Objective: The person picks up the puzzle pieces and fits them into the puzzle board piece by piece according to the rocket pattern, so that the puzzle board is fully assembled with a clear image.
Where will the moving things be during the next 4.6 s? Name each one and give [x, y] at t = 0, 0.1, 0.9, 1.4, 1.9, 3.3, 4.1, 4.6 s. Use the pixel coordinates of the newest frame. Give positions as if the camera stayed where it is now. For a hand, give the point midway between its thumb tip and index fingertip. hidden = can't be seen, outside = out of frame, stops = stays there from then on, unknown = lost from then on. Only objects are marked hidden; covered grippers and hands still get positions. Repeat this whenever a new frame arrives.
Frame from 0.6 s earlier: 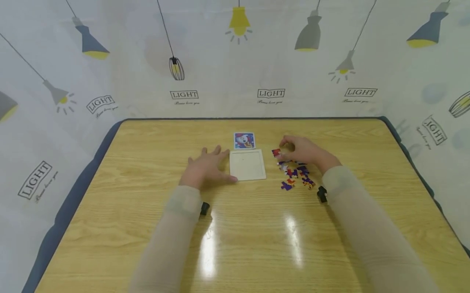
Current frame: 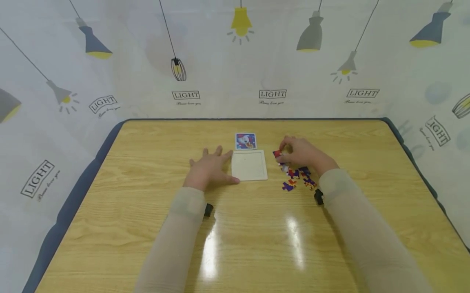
red corner puzzle piece: [277, 154] [277, 154] [274, 152] [273, 150] [259, 147] [239, 157] stops
right hand: [277, 155] [276, 155] [274, 155] [274, 154] [259, 150] [237, 160] [260, 138] [291, 145]

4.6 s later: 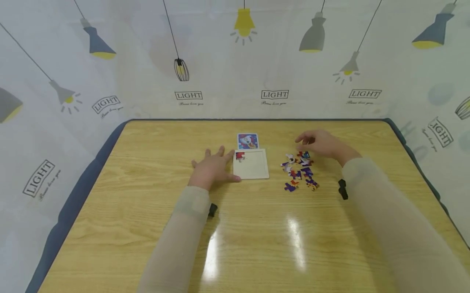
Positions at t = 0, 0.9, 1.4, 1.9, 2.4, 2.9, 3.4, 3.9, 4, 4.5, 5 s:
right hand: [293, 145] [291, 153] [290, 155] [290, 155] [303, 152] [301, 156] [291, 158] [293, 150] [295, 151] [283, 163] [282, 164]

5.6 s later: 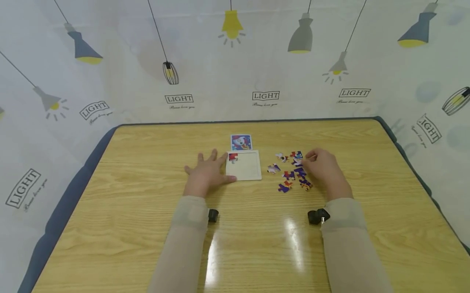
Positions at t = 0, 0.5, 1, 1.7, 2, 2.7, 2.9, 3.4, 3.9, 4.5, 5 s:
white and purple edge puzzle piece: [297, 164] [297, 164] [303, 163] [304, 164] [296, 158] [247, 152] [244, 156] stops
purple corner puzzle piece: [300, 172] [300, 172] [310, 176] stops
right hand: [300, 158] [299, 162] [300, 162] [302, 163] [293, 158] [249, 152] [246, 156] [243, 157] stops

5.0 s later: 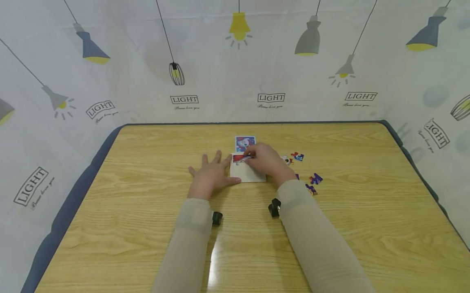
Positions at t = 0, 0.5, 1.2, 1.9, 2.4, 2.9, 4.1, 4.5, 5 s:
right hand: [244, 158] [261, 138] [301, 133] [308, 149] [304, 151] [299, 154] [300, 155] [300, 155] [297, 169]

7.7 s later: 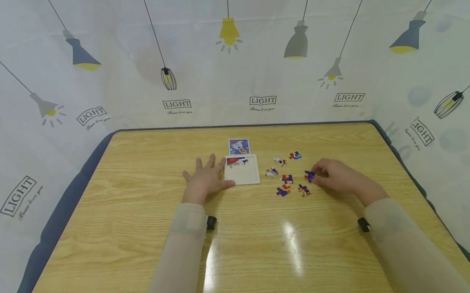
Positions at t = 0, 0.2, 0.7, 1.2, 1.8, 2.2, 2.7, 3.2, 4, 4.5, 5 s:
purple corner puzzle piece: [310, 175] [303, 164] [263, 154] [251, 160] stops
right hand: [308, 174] [301, 166] [265, 156] [253, 160] [250, 160] [247, 160] [247, 161] [258, 151] [276, 146] [284, 146] [288, 147]

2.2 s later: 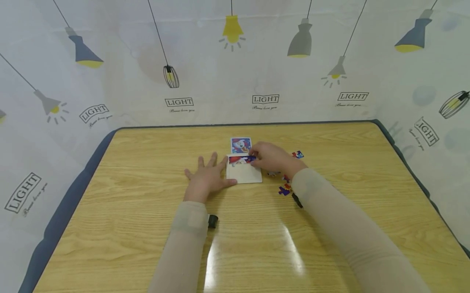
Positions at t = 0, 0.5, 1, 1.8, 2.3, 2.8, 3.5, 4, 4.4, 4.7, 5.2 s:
right hand: [249, 159] [249, 160] [260, 150] [278, 146] [286, 146] [291, 147] [293, 147] stops

